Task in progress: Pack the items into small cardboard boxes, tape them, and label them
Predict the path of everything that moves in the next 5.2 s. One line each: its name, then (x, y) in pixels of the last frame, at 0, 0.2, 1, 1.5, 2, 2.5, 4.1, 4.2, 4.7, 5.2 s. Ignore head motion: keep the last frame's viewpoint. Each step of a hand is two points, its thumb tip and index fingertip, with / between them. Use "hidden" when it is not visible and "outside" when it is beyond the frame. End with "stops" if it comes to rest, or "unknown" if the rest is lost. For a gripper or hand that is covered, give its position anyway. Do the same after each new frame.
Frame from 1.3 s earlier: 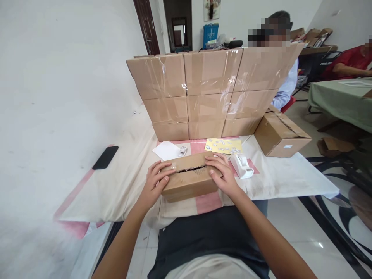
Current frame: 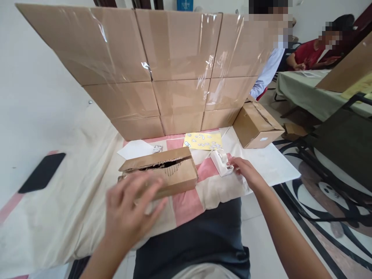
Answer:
left hand: (163, 198)/(164, 184) (223, 211)/(231, 203) (231, 169)/(225, 149) (231, 170)/(225, 149) (226, 168)/(225, 150) (230, 169)/(225, 150) (175, 211)/(180, 208) (148, 204)/(147, 193) (128, 174)/(118, 148) (131, 170)/(129, 157)
right hand: (232, 159)/(228, 165) (228, 160)/(228, 166) (230, 161)/(240, 172) (230, 168)/(239, 179) (229, 169)/(233, 178) (230, 173)/(235, 181) (207, 170)/(205, 159) (188, 171)/(185, 151) (183, 165)/(175, 155) (183, 165)/(175, 157)

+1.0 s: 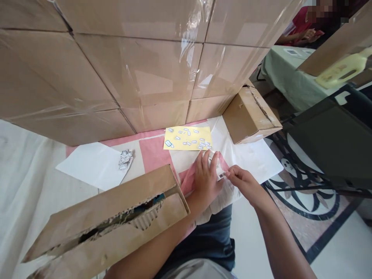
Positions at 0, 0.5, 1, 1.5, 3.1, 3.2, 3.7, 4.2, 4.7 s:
small cardboard box with torn flaps: (110, 225) (110, 225) (110, 225) (110, 225) (110, 225) (110, 225) (119, 217) (123, 210) (126, 209)
strip of clear tape: hidden hidden hidden hidden hidden hidden (75, 241) (82, 231) (85, 230)
left hand: (223, 174)/(218, 153) (222, 175)/(217, 153) (218, 173)/(217, 153) (222, 173)/(217, 153) outside outside (53, 254)/(14, 206) (71, 224)/(64, 195) (72, 222)/(68, 197)
right hand: (225, 171)/(235, 181) (223, 177)/(232, 187) (222, 177)/(226, 185) (223, 181)/(228, 189) (201, 204)/(198, 192) (174, 222)/(166, 195) (165, 204)/(149, 191) (165, 204)/(151, 192) (167, 216)/(152, 183)

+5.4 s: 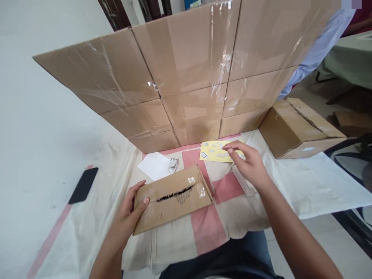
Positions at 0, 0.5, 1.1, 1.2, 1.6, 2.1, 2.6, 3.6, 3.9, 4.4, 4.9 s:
strip of clear tape: (149, 203) (150, 202) (150, 204) (150, 203) (151, 203) (150, 203) (151, 201) (151, 197) (150, 195) (147, 201) (144, 208)
small blue-bordered label: hidden hidden hidden hidden hidden hidden hidden hidden (205, 147) (201, 191) (201, 241)
left hand: (147, 193)/(144, 182) (147, 193)/(143, 181) (148, 193)/(143, 180) (148, 193)/(143, 180) (148, 192)/(143, 181) (148, 192)/(144, 181) (148, 193)/(144, 181) (148, 194)/(144, 181) (148, 195)/(144, 181) (158, 216)/(153, 203) (194, 235)/(195, 226)
right hand: (227, 150)/(220, 150) (223, 154)/(215, 155) (233, 154)/(224, 155) (232, 155)/(223, 156) (229, 154)/(224, 157) (233, 154)/(230, 157) (211, 148)/(210, 145) (202, 147)/(204, 145) (204, 150)/(204, 147) (205, 199)/(208, 189) (205, 254)/(211, 237)

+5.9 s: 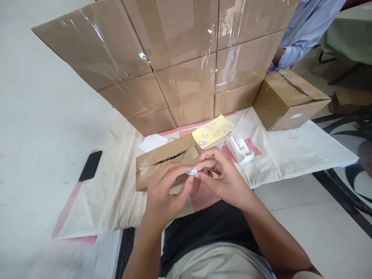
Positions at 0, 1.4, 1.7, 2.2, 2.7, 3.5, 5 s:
small blue-bordered label: (192, 171) (189, 163) (191, 160) (191, 163) (194, 163) (196, 163) (199, 178)
left hand: (189, 175)/(193, 172) (186, 170)/(188, 164) (187, 169)/(190, 164) (186, 164)/(189, 156) (189, 164)/(192, 159) (190, 167)/(192, 163) (193, 188)/(197, 183)
right hand: (195, 173)/(201, 164) (198, 168)/(188, 171) (196, 168)/(192, 173) (197, 167)/(194, 169) (197, 168)/(194, 168) (198, 163)/(200, 168) (197, 172)/(204, 178)

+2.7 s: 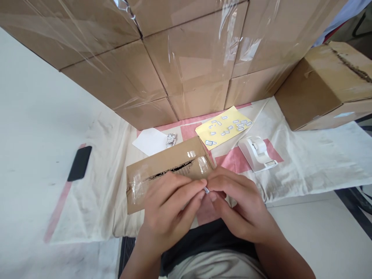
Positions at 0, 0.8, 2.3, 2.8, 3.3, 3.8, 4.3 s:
small blue-bordered label: (206, 190) (209, 189) (212, 207) (212, 207) (214, 200) (225, 131) hidden
white label backing: hidden hidden hidden hidden (210, 216) (183, 220) (184, 213)
left hand: (197, 189)/(204, 186) (199, 192)/(204, 191) (201, 214)/(209, 215) (200, 213)/(207, 215) (204, 220)/(208, 227) (180, 210)/(183, 225) (178, 207)/(164, 210)
right hand: (210, 197)/(207, 201) (212, 190)/(216, 200) (211, 203)/(220, 213) (211, 204)/(220, 212) (214, 189)/(222, 199) (227, 129)/(233, 132) (228, 126)/(227, 120)

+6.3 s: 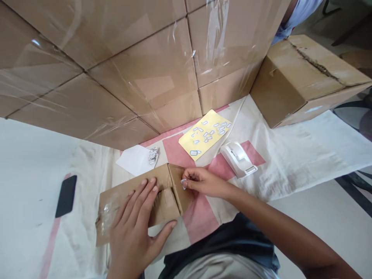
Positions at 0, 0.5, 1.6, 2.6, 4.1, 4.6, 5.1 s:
small cardboard box with torn flaps: (144, 201) (144, 201) (133, 210) outside hidden hidden hidden
small open cardboard box: hidden hidden hidden hidden outside (85, 90) outside
small yellow carton: hidden hidden hidden hidden (17, 136) outside outside
left hand: (171, 213)/(158, 186) (172, 212)/(157, 184) (169, 217)/(159, 189) (164, 197)/(154, 190) unknown
right hand: (177, 187)/(187, 185) (179, 183)/(185, 183) (185, 215)/(180, 167) outside (57, 169)/(51, 163) (71, 107)/(77, 98) outside

